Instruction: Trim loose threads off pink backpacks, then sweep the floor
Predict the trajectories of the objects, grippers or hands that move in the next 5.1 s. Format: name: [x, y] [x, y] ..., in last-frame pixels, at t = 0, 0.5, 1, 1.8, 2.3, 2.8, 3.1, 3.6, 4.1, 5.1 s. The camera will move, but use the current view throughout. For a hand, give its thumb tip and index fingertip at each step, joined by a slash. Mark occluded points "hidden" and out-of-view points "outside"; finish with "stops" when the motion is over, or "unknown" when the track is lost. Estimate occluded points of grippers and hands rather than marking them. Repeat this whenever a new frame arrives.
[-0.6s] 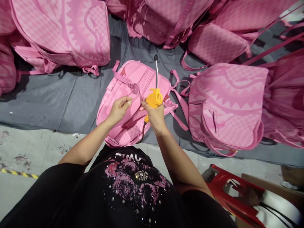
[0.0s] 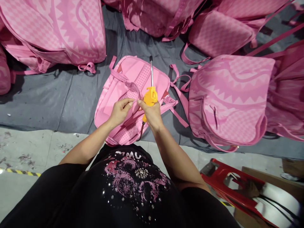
pink patterned backpack: [133, 98] [133, 97] [137, 97] [139, 98] [136, 99] [134, 101] [133, 101] [128, 103] [120, 102] [122, 103]
yellow air blow gun with hose: [151, 97] [150, 125] [146, 128] [146, 129] [144, 127] [146, 126] [133, 140] [99, 162] [105, 164] [105, 164]
left hand: [134, 103]/[135, 102] [128, 95]/[130, 95] [128, 97]/[129, 97] [129, 101]/[130, 96] [125, 94]/[121, 99] [124, 94]/[120, 102] [124, 96]/[122, 102] [118, 105]/[117, 111] [114, 114]/[117, 118] [115, 115]/[119, 116]
right hand: [138, 100]/[144, 99] [146, 129]/[148, 128] [146, 131]/[146, 129] [144, 131]/[145, 130] [140, 131]/[142, 131] [141, 130]/[142, 127] [130, 139]/[129, 135] [106, 169]/[93, 158] [116, 112]/[116, 114] [122, 111]/[122, 114]

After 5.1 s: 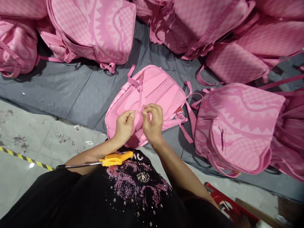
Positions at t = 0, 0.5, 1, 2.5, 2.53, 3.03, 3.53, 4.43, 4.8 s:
pink patterned backpack: [145, 104] [142, 110] hidden [144, 108] [144, 108] [144, 108] [145, 103] [143, 102] [142, 99]
yellow air blow gun with hose: [114, 160] [114, 160] [118, 150] [185, 137] [189, 132] [188, 127] [190, 140] [170, 124] [167, 146]
left hand: [135, 113]/[138, 115] [132, 111]/[132, 110] unknown
right hand: [145, 111]/[143, 114] [140, 137]/[139, 138] [131, 156]/[124, 150] [194, 133]/[192, 142] [193, 133]/[191, 141] [192, 128]/[190, 136] [199, 138]/[195, 148] [170, 126]/[166, 131] [165, 150]/[159, 156]

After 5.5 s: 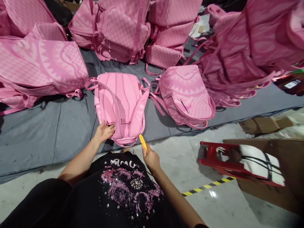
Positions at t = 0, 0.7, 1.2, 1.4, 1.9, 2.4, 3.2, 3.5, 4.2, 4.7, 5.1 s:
pink patterned backpack: [120, 108] [119, 109] [118, 112] [118, 111] [125, 108] [122, 107] [120, 105] [120, 104] [120, 102] [122, 99] [121, 103]
yellow air blow gun with hose: [145, 140] [138, 145] [142, 141] [145, 144] [157, 152] [134, 128] [134, 124] [134, 124] [134, 124] [139, 120] [146, 122]
left hand: [104, 120]/[113, 123] [97, 119]/[105, 122] [102, 122]/[108, 126] [103, 123]/[107, 126] [143, 141]/[140, 133] [130, 110]/[134, 112] [130, 111]/[132, 109] [130, 111]/[132, 110] [130, 111]/[132, 110] [136, 103]/[139, 108] [135, 99]/[136, 100]

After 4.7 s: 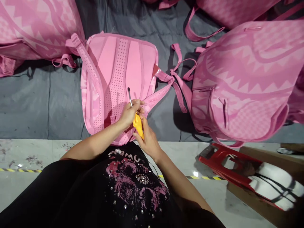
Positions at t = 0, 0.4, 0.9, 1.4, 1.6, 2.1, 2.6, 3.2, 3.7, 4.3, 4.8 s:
yellow air blow gun with hose: [138, 125] [149, 125] [148, 125] [149, 123] [149, 123] [146, 122] [147, 121] [149, 119] [153, 116] [157, 118] [155, 118]
left hand: [140, 97]/[143, 105] [143, 86]/[143, 88] [148, 86]/[147, 88] [148, 85]/[143, 86] [152, 85]/[144, 82] [153, 87]/[147, 81] [150, 84]/[146, 81] [147, 87]/[145, 84] [141, 93]/[143, 82] [137, 100]/[141, 93] [134, 112]/[140, 106]
right hand: [134, 135]/[140, 118] [146, 131]/[145, 126] [145, 130]/[144, 125] [146, 128]/[146, 123] [146, 128]/[146, 122] [144, 127]/[145, 122] [144, 126]/[145, 121] [147, 124]/[145, 121] [149, 121]/[147, 124] [153, 123]/[152, 128] [152, 121]/[152, 124]

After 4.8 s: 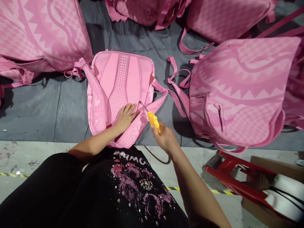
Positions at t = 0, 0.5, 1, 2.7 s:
pink patterned backpack: [121, 97] [118, 95] [118, 99] [128, 112]
yellow air blow gun with hose: [153, 121] [153, 121] [162, 153] [125, 166]
left hand: [134, 116]/[140, 111] [138, 94]/[139, 87] [128, 109]/[131, 104] [108, 148]/[110, 144]
right hand: [150, 123]/[151, 126] [151, 126]/[150, 128] [158, 156]/[156, 158] [117, 171]/[124, 159]

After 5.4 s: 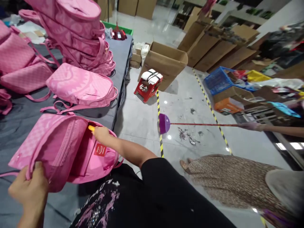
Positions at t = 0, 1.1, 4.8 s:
pink patterned backpack: [64, 151] [68, 165] [62, 120]
yellow air blow gun with hose: [92, 129] hidden [114, 86]
left hand: [42, 162]/[41, 172] [59, 159]/[59, 166] [54, 142]/[55, 138]

